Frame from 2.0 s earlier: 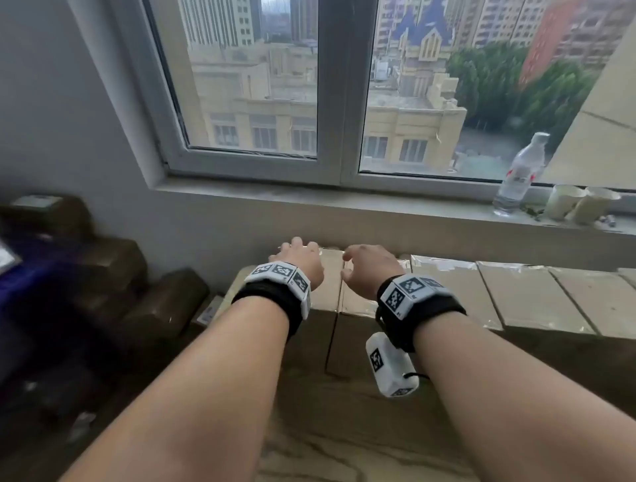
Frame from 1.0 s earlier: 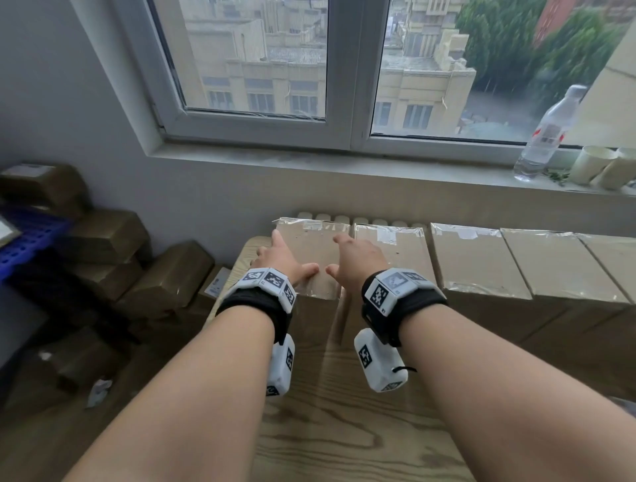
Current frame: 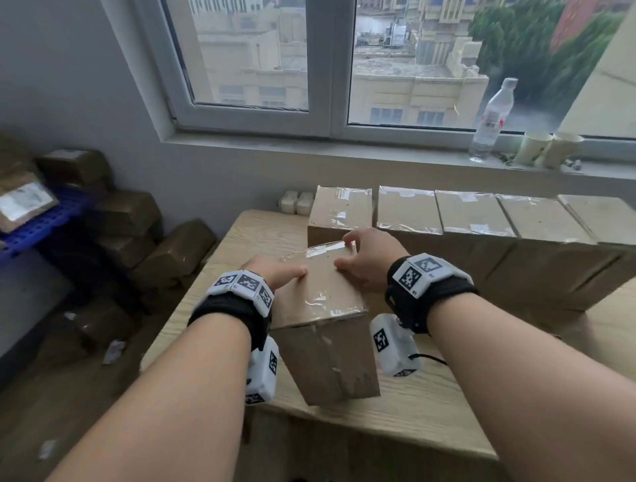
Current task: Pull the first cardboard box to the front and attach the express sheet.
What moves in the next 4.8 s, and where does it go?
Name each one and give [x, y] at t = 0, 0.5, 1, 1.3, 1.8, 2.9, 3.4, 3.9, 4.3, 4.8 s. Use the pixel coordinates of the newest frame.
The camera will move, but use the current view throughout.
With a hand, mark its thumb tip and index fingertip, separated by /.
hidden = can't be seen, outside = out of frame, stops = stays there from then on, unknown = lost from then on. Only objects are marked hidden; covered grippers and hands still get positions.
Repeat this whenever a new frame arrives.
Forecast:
taped cardboard box: [323, 323] [460, 327] [463, 316] [492, 324] [494, 320] [488, 320] [489, 323] [488, 334] stops
printed express sheet: hidden hidden hidden [576, 361] [556, 360] [547, 376] [567, 361] [619, 290] outside outside
left hand: [308, 268]/[281, 275] [452, 279]/[412, 280] [469, 270]/[426, 244] [508, 281]/[446, 251] [518, 280]/[459, 258] [518, 278]/[456, 252] [517, 282]/[448, 245] [566, 229]/[559, 227] [598, 226]/[598, 231] [578, 223]/[571, 229]
right hand: [335, 259]/[343, 240] [477, 291]/[498, 288] [510, 284]/[513, 296] [558, 312]/[555, 319] [544, 355]/[540, 343] [560, 349]/[551, 344] [567, 336]/[561, 337] [596, 265]/[597, 264] [595, 239]/[605, 236] [589, 235]/[593, 232]

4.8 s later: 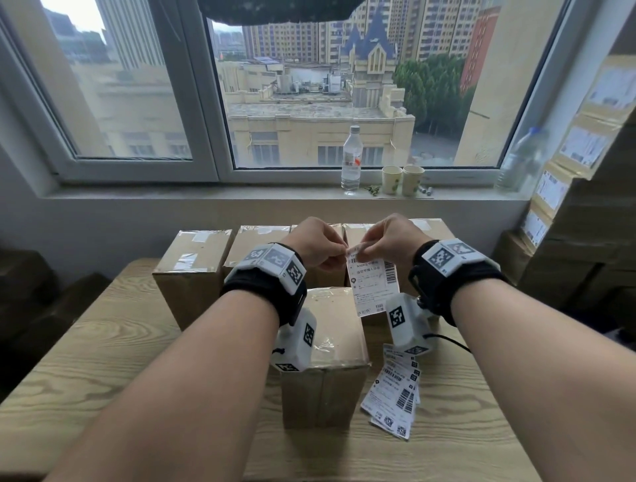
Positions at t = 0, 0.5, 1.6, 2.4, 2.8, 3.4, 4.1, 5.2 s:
printed express sheet: [373, 283] [363, 280] [330, 273] [327, 254] [292, 256] [269, 290] [303, 279] [319, 319]
white backing paper: hidden hidden hidden [310, 245] [260, 288] [243, 369] hidden hidden
left hand: [344, 248]/[345, 253] [338, 242]/[339, 248] [318, 238]/[317, 230] [314, 244]/[306, 231] [245, 297]/[244, 290] [225, 359]/[222, 360] [295, 275]/[294, 276] [310, 329]/[297, 317]
right hand: [356, 257]/[357, 255] [341, 245]/[349, 248] [322, 235]/[323, 232] [327, 231]/[325, 222] [307, 228]/[309, 225] [285, 259]/[287, 253] [312, 246]/[312, 233] [336, 314]/[337, 305]

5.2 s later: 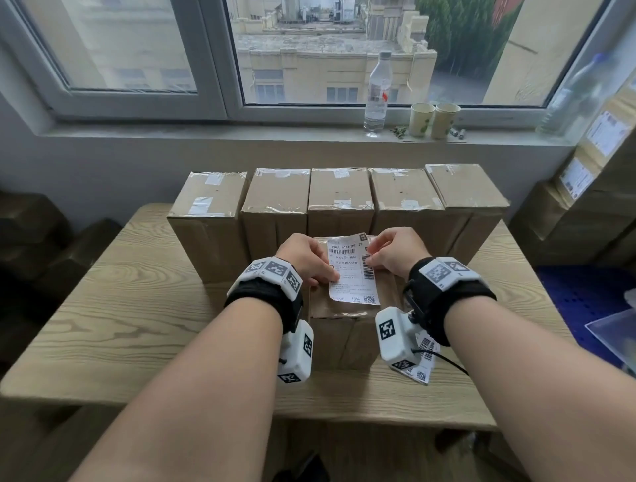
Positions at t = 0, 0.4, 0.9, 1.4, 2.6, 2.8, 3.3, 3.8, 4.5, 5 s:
taped cardboard box: [348, 303] [348, 303] [348, 303] [348, 303] [350, 305] [350, 307] [351, 308] [349, 304] [253, 289] [112, 283]
printed express sheet: [351, 268] [351, 270] [352, 278] [351, 280] [354, 278] [353, 281] [353, 283] [349, 275] [244, 234] [95, 230]
left hand: [338, 278]/[326, 265] [338, 283]/[327, 265] [340, 244]/[312, 233] [339, 244]/[321, 247] [346, 306]/[310, 239] [353, 320]/[323, 245] [341, 311]/[324, 246] [335, 285]/[325, 280] [213, 226]/[197, 241] [54, 219]/[40, 235]
right hand: [365, 263]/[367, 254] [365, 263]/[366, 255] [357, 238]/[381, 229] [357, 240]/[366, 243] [357, 282]/[369, 277] [346, 315]/[382, 264] [378, 318]/[380, 276] [365, 270]/[383, 294] [264, 233]/[282, 254] [102, 226]/[128, 242]

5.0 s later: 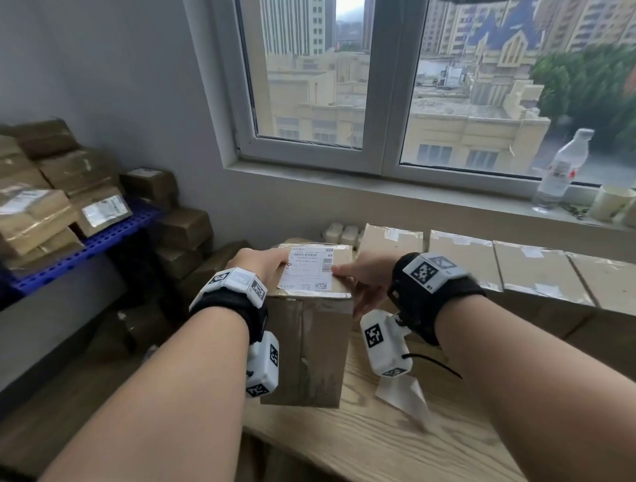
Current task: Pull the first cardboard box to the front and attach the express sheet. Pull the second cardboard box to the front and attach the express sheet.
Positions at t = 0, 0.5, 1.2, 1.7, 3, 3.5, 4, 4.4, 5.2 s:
taped cardboard box: [308, 320] [303, 252] [314, 258] [307, 257] stops
taped cardboard box: [390, 248] [390, 248] [390, 248] [390, 248] [378, 279] [380, 295] [461, 372] [529, 398] [524, 389]
printed express sheet: [307, 268] [299, 228] [314, 232] stops
left hand: [291, 255]/[270, 265] [291, 234]/[285, 232] [303, 242]/[293, 225] [342, 226]/[348, 218] [362, 268]/[349, 264] [357, 248]/[349, 257] [442, 293]/[416, 306] [522, 337]/[478, 342] [529, 350]/[477, 349]
right hand: [330, 271]/[345, 289] [329, 240]/[325, 247] [336, 243]/[339, 246] [385, 231]/[383, 227] [400, 275]/[411, 273] [412, 259]/[426, 275] [494, 299]/[516, 322] [566, 354]/[584, 372] [592, 452]/[593, 453]

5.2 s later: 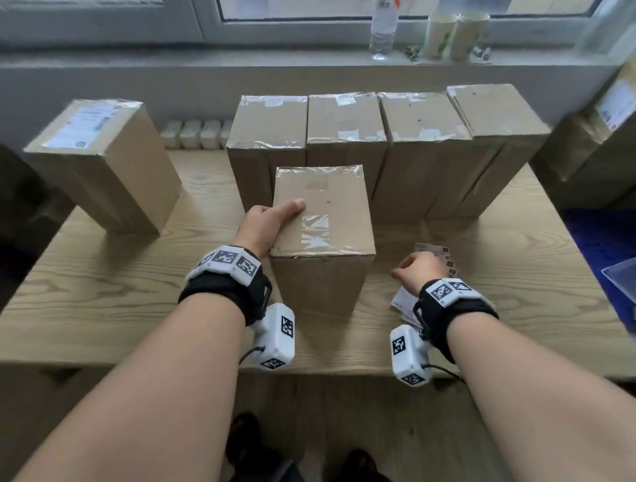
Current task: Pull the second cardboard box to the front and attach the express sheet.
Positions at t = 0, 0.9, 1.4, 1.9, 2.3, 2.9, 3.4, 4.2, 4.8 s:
printed express sheet: [410, 298] [422, 291] [425, 294] [421, 295] [424, 292] [398, 159] [334, 132] [317, 162] [320, 165]
left hand: [311, 199]/[291, 215] [311, 200]/[294, 216] [312, 196]/[290, 216] [307, 196]/[289, 213] [307, 193]/[275, 204] [360, 131]/[363, 171] [320, 152]/[316, 153] [302, 90]/[302, 111] [299, 109]/[300, 118]
right hand: [392, 272]/[396, 273] [411, 292]/[410, 292] [393, 311]/[412, 300] [416, 290]/[419, 291] [430, 263]/[429, 256] [400, 138]/[399, 151] [326, 134]/[347, 166] [323, 108]/[321, 110] [309, 118]/[317, 120]

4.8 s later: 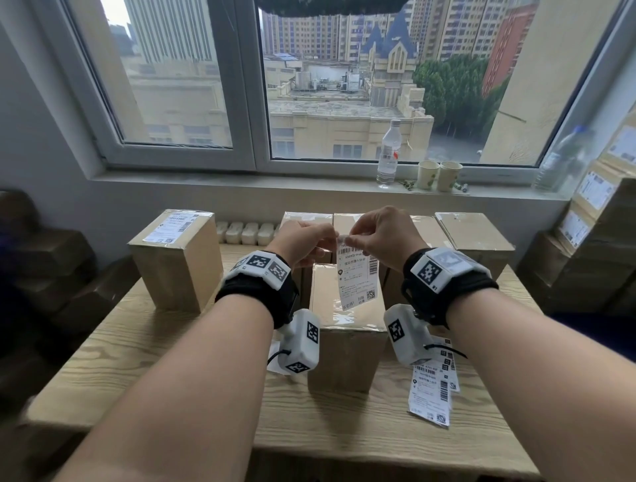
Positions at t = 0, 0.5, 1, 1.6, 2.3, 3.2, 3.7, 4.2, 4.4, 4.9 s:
printed express sheet: [357, 272] [352, 272] [338, 269] [318, 266] [300, 262] [304, 237] [294, 250] [286, 275] [288, 277] [300, 265]
white backing paper: hidden hidden hidden hidden hidden [255, 223] [236, 266] [234, 313] [233, 335] [233, 335]
left hand: [336, 234]/[337, 239] [333, 238]/[331, 241] [321, 227]/[322, 227] [301, 224]/[301, 225] [291, 231]/[297, 220] [285, 239]/[285, 224] [246, 286]/[245, 282] [238, 337]/[238, 338] [243, 329]/[240, 329] [289, 255]/[286, 254]
right hand: [342, 239]/[346, 240] [335, 236]/[342, 239] [319, 225]/[322, 218] [302, 221]/[302, 217] [304, 221]/[300, 221] [311, 220]/[306, 209] [314, 225]/[308, 209] [300, 246]/[298, 236] [303, 250]/[300, 239] [314, 235]/[308, 223]

